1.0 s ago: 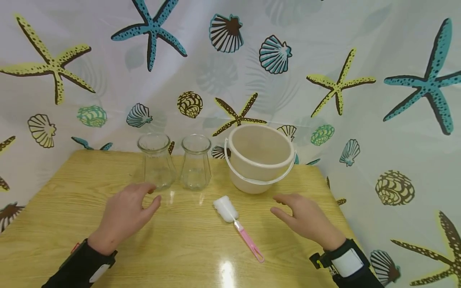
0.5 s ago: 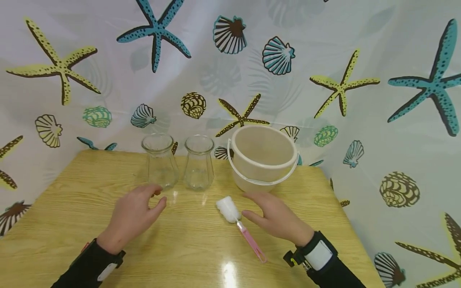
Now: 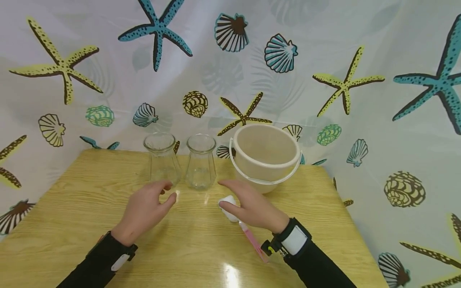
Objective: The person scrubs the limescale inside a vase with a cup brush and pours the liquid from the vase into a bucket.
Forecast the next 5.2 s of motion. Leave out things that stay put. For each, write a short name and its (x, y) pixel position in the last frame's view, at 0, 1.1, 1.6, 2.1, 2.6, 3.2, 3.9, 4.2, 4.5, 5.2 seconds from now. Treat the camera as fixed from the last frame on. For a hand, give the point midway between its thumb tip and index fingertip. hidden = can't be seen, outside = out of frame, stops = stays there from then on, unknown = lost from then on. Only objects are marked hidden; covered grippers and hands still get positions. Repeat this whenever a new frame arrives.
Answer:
clear glass vase: (164, 162) (164, 162) (161, 161) (162, 160) (162, 160) (161, 164) (167, 175) (178, 185) (191, 196) (227, 201)
left hand: (180, 188) (164, 165) (159, 155) (165, 153) (166, 154) (166, 157) (175, 168) (186, 178) (198, 185) (233, 192)
right hand: (222, 189) (174, 156) (173, 147) (171, 142) (170, 142) (169, 147) (175, 156) (185, 164) (197, 173) (234, 182)

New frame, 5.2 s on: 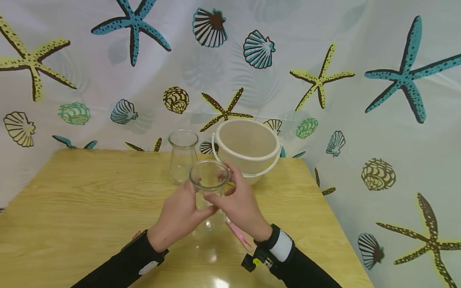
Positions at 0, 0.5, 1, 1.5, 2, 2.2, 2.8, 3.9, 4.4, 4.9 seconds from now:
clear glass vase: (209, 194) (238, 193) (256, 195) (257, 198) (249, 198) (244, 199) (224, 203) (211, 206) stops
cup brush with pink handle and white sponge head: (228, 222) (228, 222) (228, 222) (228, 222) (228, 219) (222, 220) (202, 229) (191, 232) stops
left hand: (215, 186) (243, 184) (260, 186) (262, 187) (254, 187) (249, 189) (228, 194) (213, 200) stops
right hand: (216, 175) (244, 175) (264, 177) (265, 180) (256, 180) (251, 181) (231, 186) (209, 195) stops

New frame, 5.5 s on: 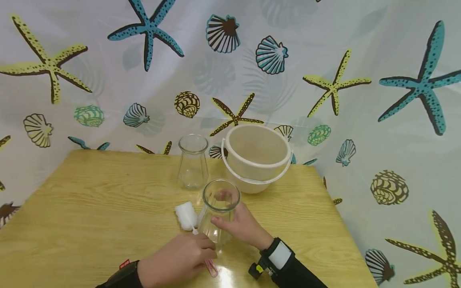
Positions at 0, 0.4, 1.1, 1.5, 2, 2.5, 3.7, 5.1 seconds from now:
cup brush with pink handle and white sponge head: (197, 238) (197, 236) (190, 235) (192, 229) (193, 210) (203, 174) (218, 177) (221, 207)
left hand: (214, 256) (211, 262) (212, 258) (214, 245) (210, 216) (205, 175) (221, 166) (234, 189)

